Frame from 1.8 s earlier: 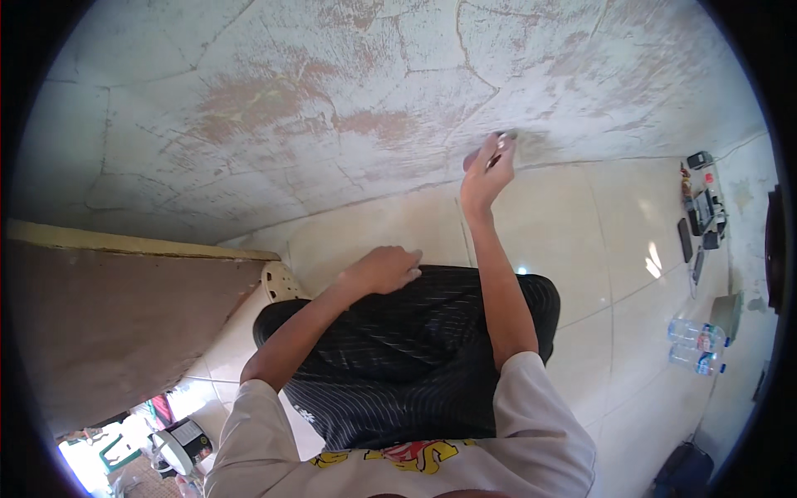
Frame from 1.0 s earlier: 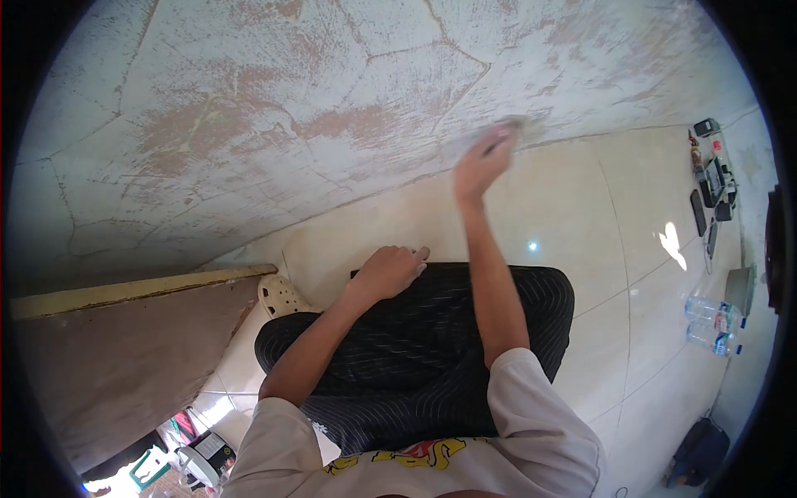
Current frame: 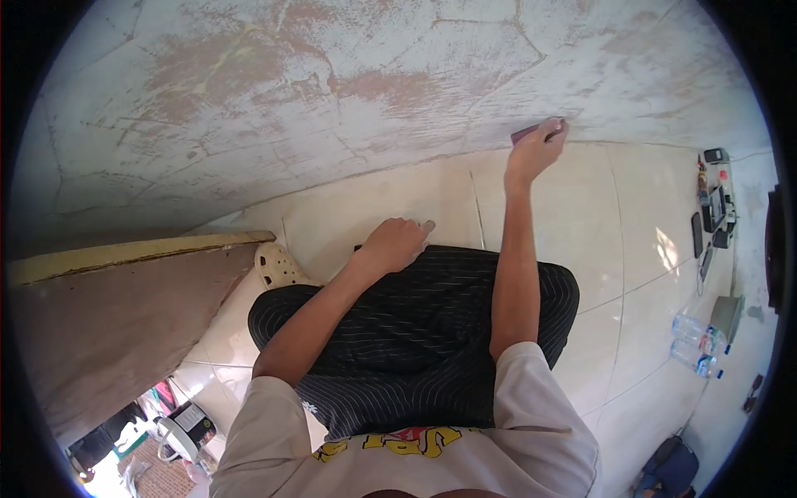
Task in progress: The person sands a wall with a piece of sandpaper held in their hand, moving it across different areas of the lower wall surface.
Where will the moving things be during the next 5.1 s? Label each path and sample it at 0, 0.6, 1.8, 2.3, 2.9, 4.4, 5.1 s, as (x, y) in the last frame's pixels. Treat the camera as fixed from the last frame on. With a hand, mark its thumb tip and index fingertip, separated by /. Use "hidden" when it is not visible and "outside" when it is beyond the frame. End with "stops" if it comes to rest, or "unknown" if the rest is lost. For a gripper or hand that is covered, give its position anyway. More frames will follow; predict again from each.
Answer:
folded piece of sandpaper: (534, 131) (498, 129) (523, 126) (540, 126) (506, 128) stops
right hand: (548, 117)/(543, 114) (509, 115)/(513, 110) (533, 116)/(536, 111) (553, 116)/(553, 113) (530, 115)/(530, 113) (542, 119)/(543, 116) (540, 118)/(537, 113)

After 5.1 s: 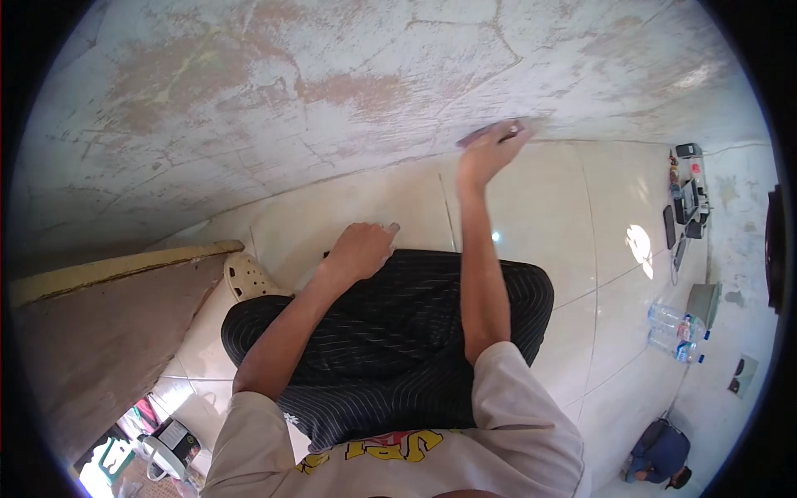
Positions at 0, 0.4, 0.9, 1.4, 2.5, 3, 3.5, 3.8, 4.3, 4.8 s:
folded piece of sandpaper: (486, 132) (497, 132) (490, 131) (479, 130) (491, 121) (508, 123) (462, 131) (482, 134) (489, 126) (506, 130)
left hand: (389, 245)/(388, 231) (388, 244)/(386, 229) (387, 244)/(386, 226) (387, 245)/(386, 228) (395, 237)/(393, 224) (406, 232)/(399, 221) (386, 232)/(384, 225) (395, 239)/(390, 226) (390, 240)/(385, 228) (384, 241)/(379, 227)
right hand: (516, 119)/(513, 114) (521, 118)/(519, 114) (519, 120)/(519, 113) (513, 117)/(511, 112) (509, 108)/(514, 110) (524, 113)/(527, 115) (483, 113)/(485, 109) (502, 118)/(500, 117) (510, 116)/(508, 114) (513, 121)/(510, 119)

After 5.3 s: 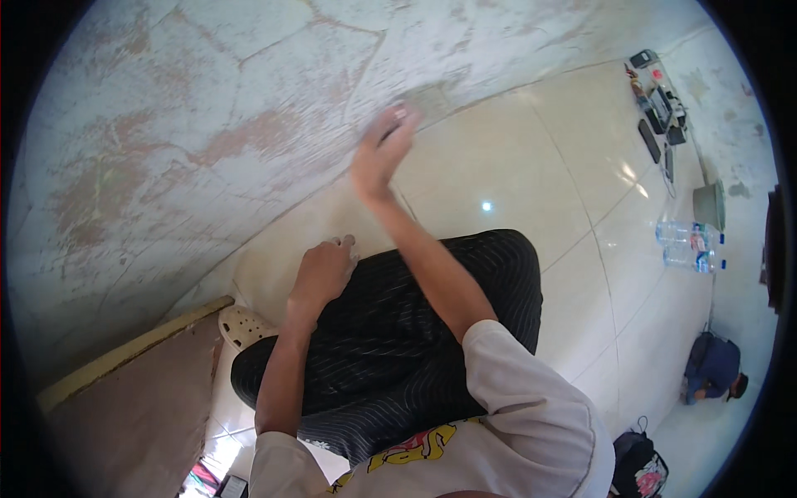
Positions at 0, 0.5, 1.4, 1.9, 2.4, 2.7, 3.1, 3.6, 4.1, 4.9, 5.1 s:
folded piece of sandpaper: (387, 126) (391, 117) (347, 108) (421, 94) (432, 104) (435, 85) hidden (80, 130) hidden hidden hidden
left hand: (354, 254)/(347, 241) (354, 253)/(348, 235) (354, 257)/(347, 239) (356, 258)/(349, 239) (356, 256)/(349, 241) (361, 243)/(356, 228) (366, 232)/(359, 216) (365, 224)/(357, 209) stops
right hand: (401, 103)/(398, 101) (386, 108)/(394, 102) (345, 122)/(346, 110) (422, 79)/(429, 73) (446, 79)/(441, 81) (446, 62)/(439, 69) unknown

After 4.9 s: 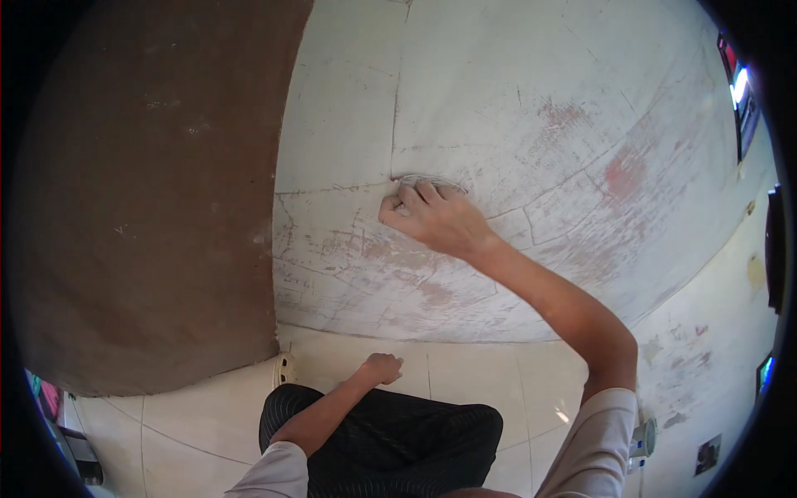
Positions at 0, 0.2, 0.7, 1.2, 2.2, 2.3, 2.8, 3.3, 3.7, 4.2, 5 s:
folded piece of sandpaper: (423, 183) (482, 41) (435, 151) (440, 151) (475, 59) (478, 51) (457, 103) (436, 157) (419, 197) (443, 156) (403, 370)
left hand: (401, 373)/(396, 363) (400, 375)/(395, 365) (400, 373)/(394, 363) (401, 375)/(394, 365) (401, 374)/(395, 363) (401, 373)/(394, 362) (398, 374)/(392, 365) (400, 376)/(395, 366) (399, 374)/(393, 365) (396, 376)/(391, 367) (398, 391)/(395, 359)
right hand: (407, 187)/(400, 185) (475, 69)/(457, 52) (431, 157)/(422, 154) (439, 144)/(433, 134) (528, 23)/(520, 7) (498, 84)/(485, 64) outside (482, 41)/(466, 26) (419, 194)/(401, 191) (451, 168)/(430, 153) (414, 350)/(413, 352)

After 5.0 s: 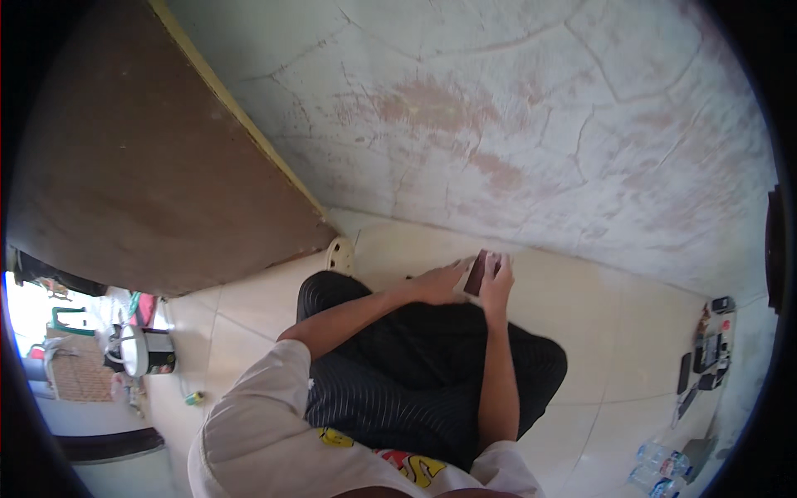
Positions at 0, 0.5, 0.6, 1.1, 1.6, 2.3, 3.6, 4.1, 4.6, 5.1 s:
folded piece of sandpaper: (476, 273) (461, 250) (463, 252) (482, 264) (479, 262) (461, 252) (455, 249) (438, 231) (437, 238) (402, 223)
left hand: (465, 298)/(471, 259) (460, 266)/(465, 253) (463, 265)/(468, 258) (469, 286)/(485, 260) (461, 270)/(474, 252) (445, 266)/(460, 247) (439, 267)/(453, 247) (434, 249)/(436, 232) (435, 248)/(434, 232) (408, 226)/(400, 223)
right hand: (489, 251)/(490, 253) (485, 251)/(480, 257) (481, 254)/(480, 263) (490, 261)/(486, 272) (485, 249)/(479, 260) (469, 255)/(470, 265) (460, 266)/(465, 271) stops

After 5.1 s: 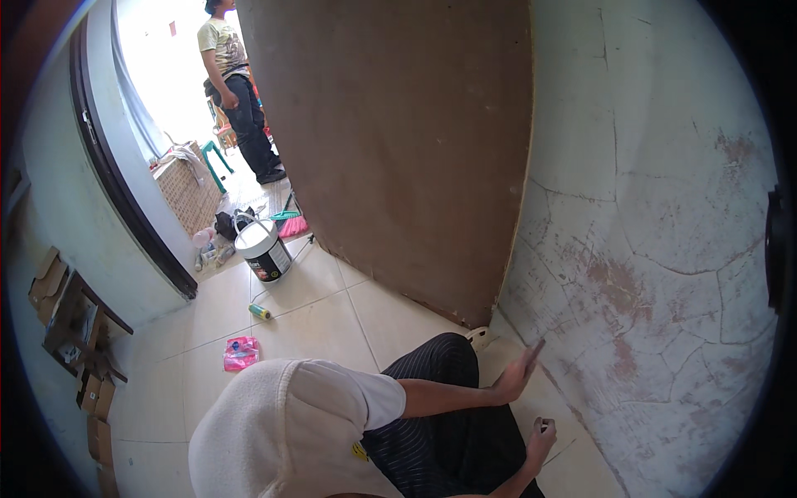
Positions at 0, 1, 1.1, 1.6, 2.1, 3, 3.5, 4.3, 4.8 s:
folded piece of sandpaper: (534, 354) (573, 349) (572, 352) (589, 333) (588, 345) (583, 362) (566, 318) (566, 334) (576, 333)
left hand: (537, 358)/(533, 353) (570, 355)/(576, 346) (571, 358)/(577, 349) (583, 349)/(588, 341) (584, 351)/(589, 344) (576, 358)/(580, 353) (573, 345)/(576, 336) (572, 343)/(571, 336) (578, 350)/(577, 346)
right hand: (540, 415)/(539, 420) (533, 421)/(532, 425) (532, 422)/(532, 425) stops

